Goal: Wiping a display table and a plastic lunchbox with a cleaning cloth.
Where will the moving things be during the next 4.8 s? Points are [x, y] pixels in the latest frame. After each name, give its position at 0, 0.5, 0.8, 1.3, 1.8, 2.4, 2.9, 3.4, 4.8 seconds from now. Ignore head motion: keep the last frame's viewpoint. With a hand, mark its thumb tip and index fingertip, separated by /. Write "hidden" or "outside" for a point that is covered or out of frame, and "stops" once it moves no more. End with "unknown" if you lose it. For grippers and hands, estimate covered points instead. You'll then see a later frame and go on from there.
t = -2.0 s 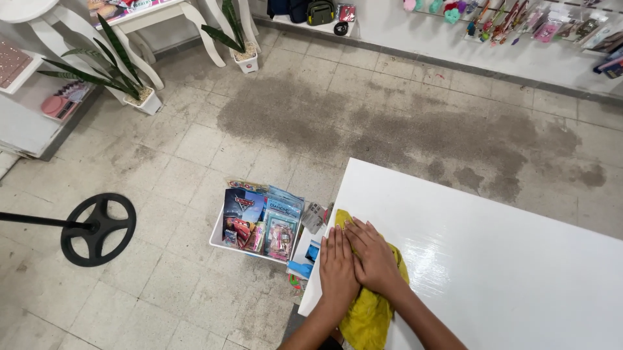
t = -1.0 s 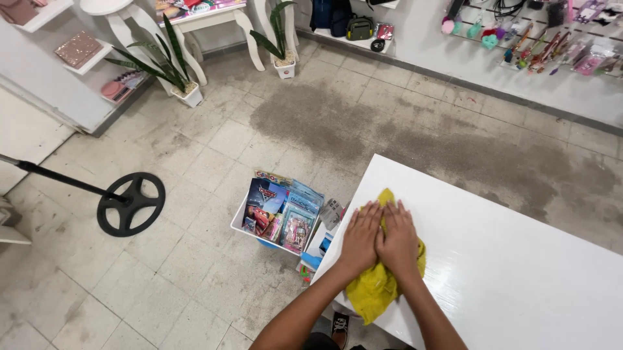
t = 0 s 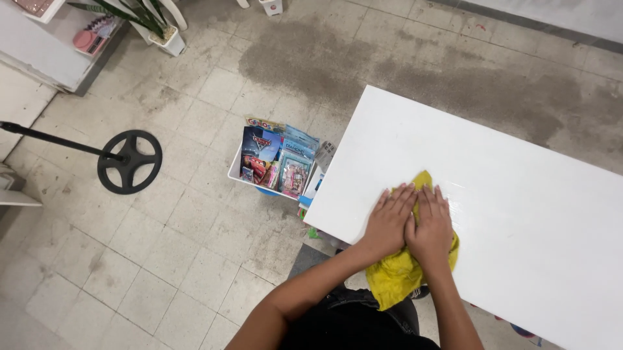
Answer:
yellow cleaning cloth: [411, 246] [369, 228] [399, 232] [513, 272] outside [528, 292] [511, 285] [500, 287] [536, 285]
left hand: [411, 218]/[418, 193] [362, 200]/[361, 177] [395, 205]/[396, 181] [518, 243]/[527, 218] outside [499, 246]/[507, 228] [495, 239]/[517, 231] [501, 237]/[511, 234] [498, 230]/[509, 227]
right hand: [410, 216]/[417, 192] [362, 200]/[362, 177] [392, 204]/[394, 180] [514, 240]/[522, 215] outside [512, 259]/[519, 229] [511, 259]/[523, 240] [507, 248]/[516, 231] [521, 243]/[513, 237]

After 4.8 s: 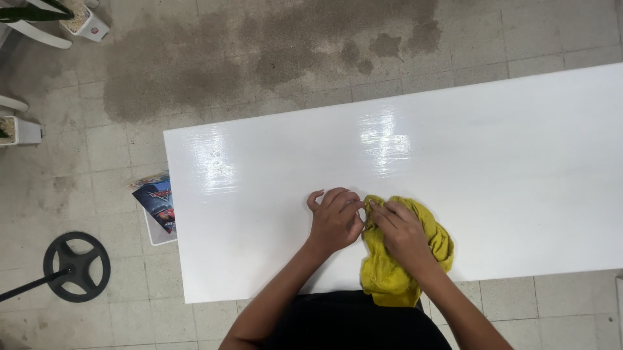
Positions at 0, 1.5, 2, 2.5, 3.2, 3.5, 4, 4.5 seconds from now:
yellow cleaning cloth: [404, 250] [399, 259] [374, 244] [355, 236] [397, 207] [366, 252] [379, 255] [416, 231]
left hand: [355, 213]/[364, 204] [347, 211]/[358, 202] [334, 205]/[341, 186] [316, 201]/[318, 193] [329, 217]/[330, 195] [336, 227]/[338, 200] [339, 234]/[343, 205] [342, 234]/[345, 205]
right hand: [381, 213]/[373, 210] [377, 227]/[367, 224] [356, 201]/[346, 188] [331, 194]/[322, 182] [394, 176]/[394, 158] [358, 211]/[353, 193] [375, 216]/[370, 194] [416, 196]/[414, 176]

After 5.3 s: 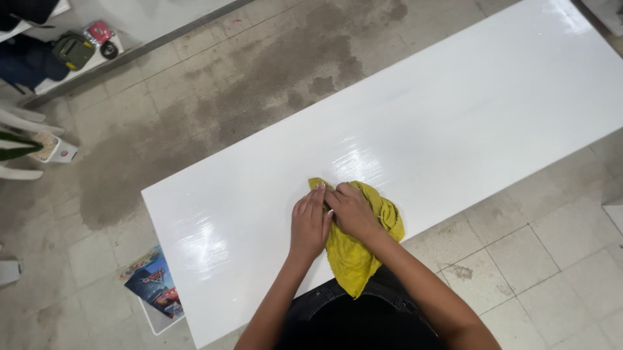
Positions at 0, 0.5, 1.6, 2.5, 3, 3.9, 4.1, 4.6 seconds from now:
yellow cleaning cloth: [359, 231] [405, 223] [475, 184] [438, 161] [516, 102] [550, 94] [538, 104] [545, 95]
left hand: [330, 210]/[325, 187] [377, 198]/[370, 174] [443, 169]/[437, 147] [397, 142]/[401, 118] [473, 116]/[460, 101] [499, 100]/[474, 85] [496, 99]/[474, 83] [494, 98]/[474, 82]
right hand: [331, 205]/[324, 197] [376, 194]/[370, 185] [442, 164]/[434, 152] [410, 135]/[404, 120] [477, 95]/[489, 66] [514, 84]/[502, 68] [503, 95]/[492, 76] [516, 81]/[511, 62]

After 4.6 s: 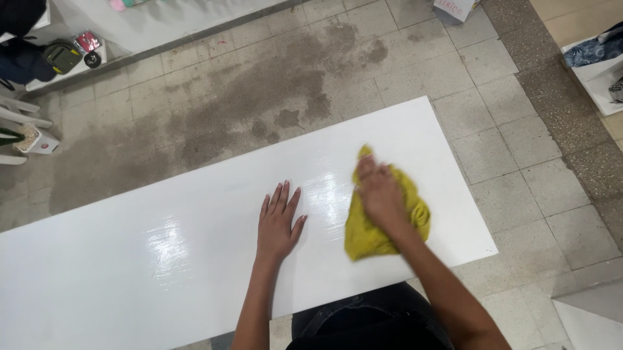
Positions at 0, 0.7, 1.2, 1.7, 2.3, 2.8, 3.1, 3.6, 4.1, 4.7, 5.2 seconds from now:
yellow cleaning cloth: [386, 210] [310, 250] [253, 233] [256, 223] [257, 242] [218, 281] [275, 242] [234, 284] [271, 243] [281, 230] [210, 278]
left hand: [306, 213]/[300, 189] [275, 229]/[267, 204] [213, 245]/[212, 224] [181, 251]/[182, 229] [181, 260]/[183, 233] [176, 260]/[177, 231] [180, 260]/[182, 233] [182, 260]/[183, 233] [187, 255]/[185, 232] [173, 259]/[178, 238] [163, 262]/[165, 237]
right hand: [360, 190]/[360, 169] [278, 232]/[270, 212] [221, 222]/[220, 198] [229, 207]/[236, 185] [227, 226]/[227, 205] [185, 265]/[182, 243] [249, 219]/[254, 199] [205, 265]/[199, 244] [248, 219]/[254, 200] [258, 206]/[264, 186] [179, 263]/[174, 245]

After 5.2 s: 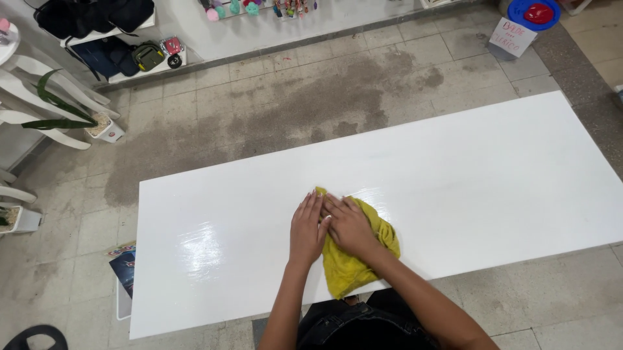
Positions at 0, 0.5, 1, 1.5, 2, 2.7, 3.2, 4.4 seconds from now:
yellow cleaning cloth: [356, 241] [401, 207] [409, 220] [461, 220] [560, 196] [557, 192] [487, 193] [331, 252]
left hand: [328, 214]/[322, 195] [341, 217]/[330, 197] [371, 220]/[366, 199] [421, 204]/[413, 181] [459, 179]/[454, 154] [470, 176]/[462, 151] [452, 176]/[450, 157] [258, 229]/[254, 211]
right hand: [327, 223]/[319, 207] [389, 180]/[393, 166] [389, 197]/[383, 182] [442, 189]/[442, 171] [547, 164]/[549, 149] [526, 164]/[515, 147] [457, 172]/[453, 152] [298, 239]/[288, 222]

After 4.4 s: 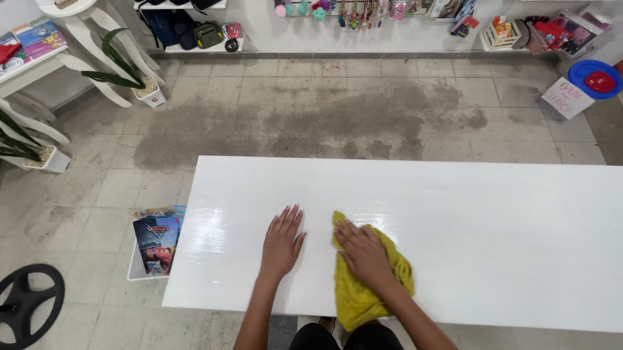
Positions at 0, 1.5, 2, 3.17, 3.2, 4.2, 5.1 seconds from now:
yellow cleaning cloth: [371, 272] [242, 262] [206, 255] [318, 272] [326, 272] [508, 291] outside
left hand: [305, 231]/[303, 212] [197, 220]/[195, 200] [173, 236]/[191, 207] [293, 268]/[295, 235] [299, 270]/[302, 236] [486, 298]/[483, 265] outside
right hand: [340, 251]/[333, 231] [220, 238]/[216, 218] [181, 238]/[181, 221] [308, 237]/[312, 219] [316, 238]/[321, 219] [509, 253]/[515, 240] outside

